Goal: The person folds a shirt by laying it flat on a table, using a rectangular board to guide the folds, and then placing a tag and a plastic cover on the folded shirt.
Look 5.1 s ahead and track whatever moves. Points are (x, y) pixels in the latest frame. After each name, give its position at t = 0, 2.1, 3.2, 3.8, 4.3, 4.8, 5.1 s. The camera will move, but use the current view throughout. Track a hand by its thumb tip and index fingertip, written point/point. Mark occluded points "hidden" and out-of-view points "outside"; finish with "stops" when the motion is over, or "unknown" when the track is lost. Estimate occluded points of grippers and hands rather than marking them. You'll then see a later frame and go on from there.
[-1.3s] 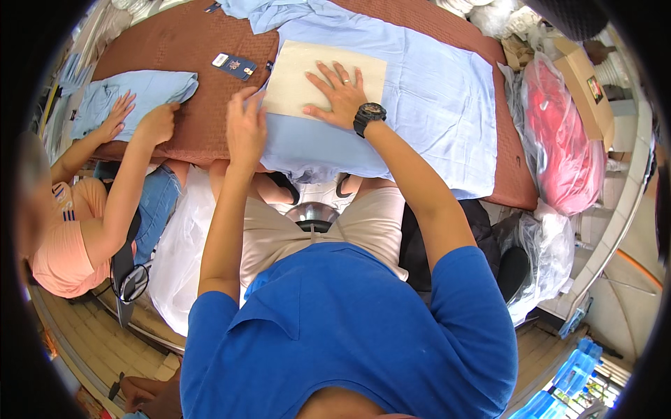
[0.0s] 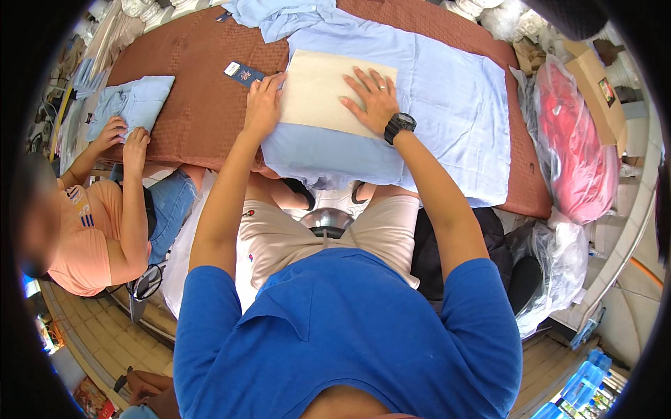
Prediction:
light blue button-up shirt: (411, 117) (402, 120) (411, 118) (402, 119) (402, 119) (402, 123) (397, 127)
rectangular cardboard folding board: (338, 92) (332, 90) (332, 92) (295, 58) stops
left hand: (280, 91)/(287, 74) (286, 91)/(282, 75) (287, 95)/(283, 75) (322, 102)/(329, 85) stops

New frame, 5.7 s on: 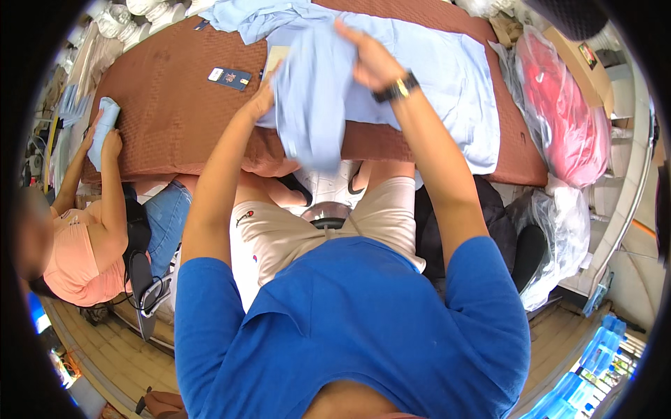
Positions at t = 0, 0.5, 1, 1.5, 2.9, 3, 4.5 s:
light blue button-up shirt: (383, 89) (398, 88) (398, 88) (394, 87) (372, 77) (369, 78) (374, 83)
left hand: (283, 64)/(299, 69) (298, 82)/(297, 75) (288, 75)/(287, 76) (287, 75)/(287, 74) (292, 79)/(298, 60) (291, 79)/(294, 61) (330, 63)/(318, 45)
right hand: (345, 32)/(327, 45) (447, 191)/(451, 188) (504, 165)/(493, 159) (496, 142)/(504, 145) outside outside (330, 21)/(340, 1)

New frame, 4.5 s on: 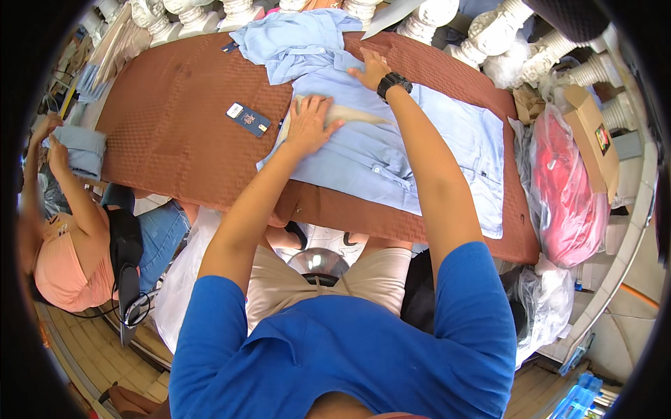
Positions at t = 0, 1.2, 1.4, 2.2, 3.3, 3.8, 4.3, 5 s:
light blue button-up shirt: (383, 145) (388, 157) (385, 157) (390, 158) (384, 156) (386, 157) (388, 162) (376, 158)
left hand: (342, 122)/(333, 98) (320, 132)/(317, 113) (321, 131)/(317, 116) (316, 130)/(309, 115) (291, 96)/(295, 84) (298, 84)/(300, 78) (304, 89)/(299, 88) (285, 93)/(270, 87)
right hand: (349, 71)/(363, 49) (405, 107)/(400, 94) (467, 122)/(460, 111) (421, 167)/(431, 143) (435, 146)/(437, 138) (484, 162)/(485, 149) (484, 157)/(487, 158) (471, 150)/(483, 142)

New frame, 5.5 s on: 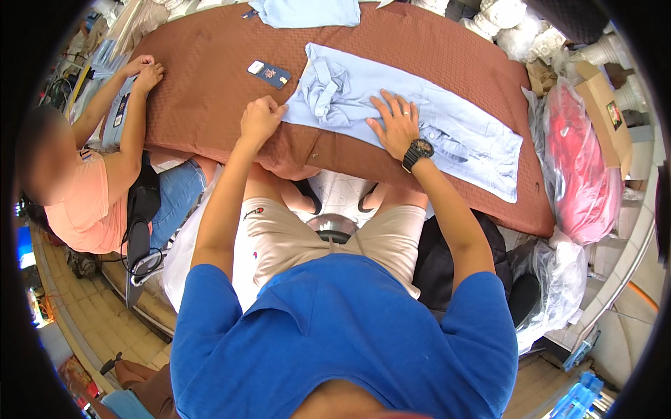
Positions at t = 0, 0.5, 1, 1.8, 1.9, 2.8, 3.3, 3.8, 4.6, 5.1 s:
left hand: (283, 107)/(275, 109) (323, 46)/(326, 42) (323, 55)/(313, 54) (306, 94)/(298, 71) (307, 95)/(298, 74) (310, 49)/(311, 44) (310, 47)/(307, 45) (306, 53)/(308, 48) (248, 60)/(259, 48) (260, 72)/(257, 55)
right hand: (371, 122)/(377, 98) (390, 80)/(391, 68) (431, 95)/(431, 84) (340, 130)/(343, 83) (314, 130)/(322, 84) (378, 1)/outside outside (365, 9)/outside (344, 155)/(336, 129) (343, 155)/(335, 129)

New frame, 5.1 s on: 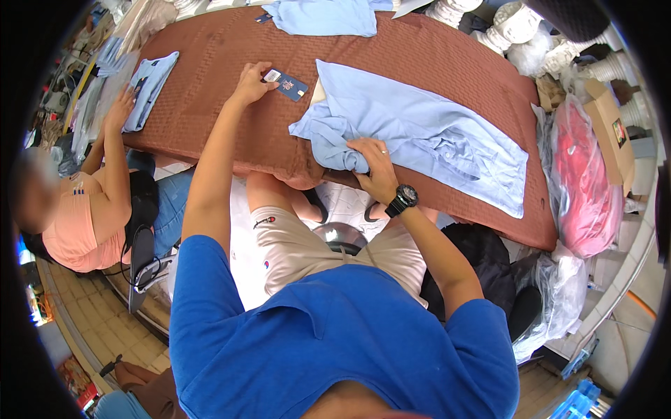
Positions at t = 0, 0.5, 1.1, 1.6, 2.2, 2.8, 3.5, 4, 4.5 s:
rectangular cardboard folding board: (318, 93) (340, 84) (344, 81) (348, 82) (316, 92) stops
left hand: (273, 80)/(270, 62) (316, 89)/(311, 83) (323, 88)/(311, 85) (325, 83)/(312, 84) (310, 78)/(306, 77) (358, 82)/(359, 68) (353, 91)/(352, 70) (356, 92)/(355, 70) (325, 58)/(328, 53)
right hand: (358, 170)/(351, 145) (409, 42)/(412, 35) (399, 9)/(402, 1) (383, 33)/(383, 21) (342, 173)/(336, 140) (501, 174)/(507, 182) (522, 179)/(530, 181) (506, 150)/(513, 143) (492, 147)/(503, 135)

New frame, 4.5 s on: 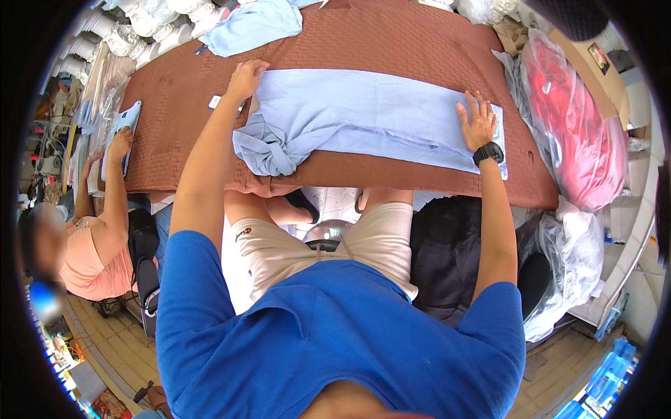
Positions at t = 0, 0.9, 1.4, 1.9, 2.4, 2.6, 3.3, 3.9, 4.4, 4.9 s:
left hand: (264, 68)/(266, 62) (262, 74)/(257, 76) (293, 89)/(290, 67) (256, 115)/(253, 97) (243, 100)/(238, 73) (261, 115)/(263, 86) (280, 112)/(277, 104) (279, 104)/(276, 104) (277, 116)/(282, 108) (285, 100)/(280, 107)
right hand: (458, 108)/(469, 93) (455, 110)/(466, 95) (461, 107)/(473, 92) (449, 118)/(471, 96) (254, 98)/(274, 81) (280, 44)/(305, 50) (394, 68)/(413, 66) (387, 84)/(397, 69) (359, 90)/(362, 79) (394, 31)/(409, 31)

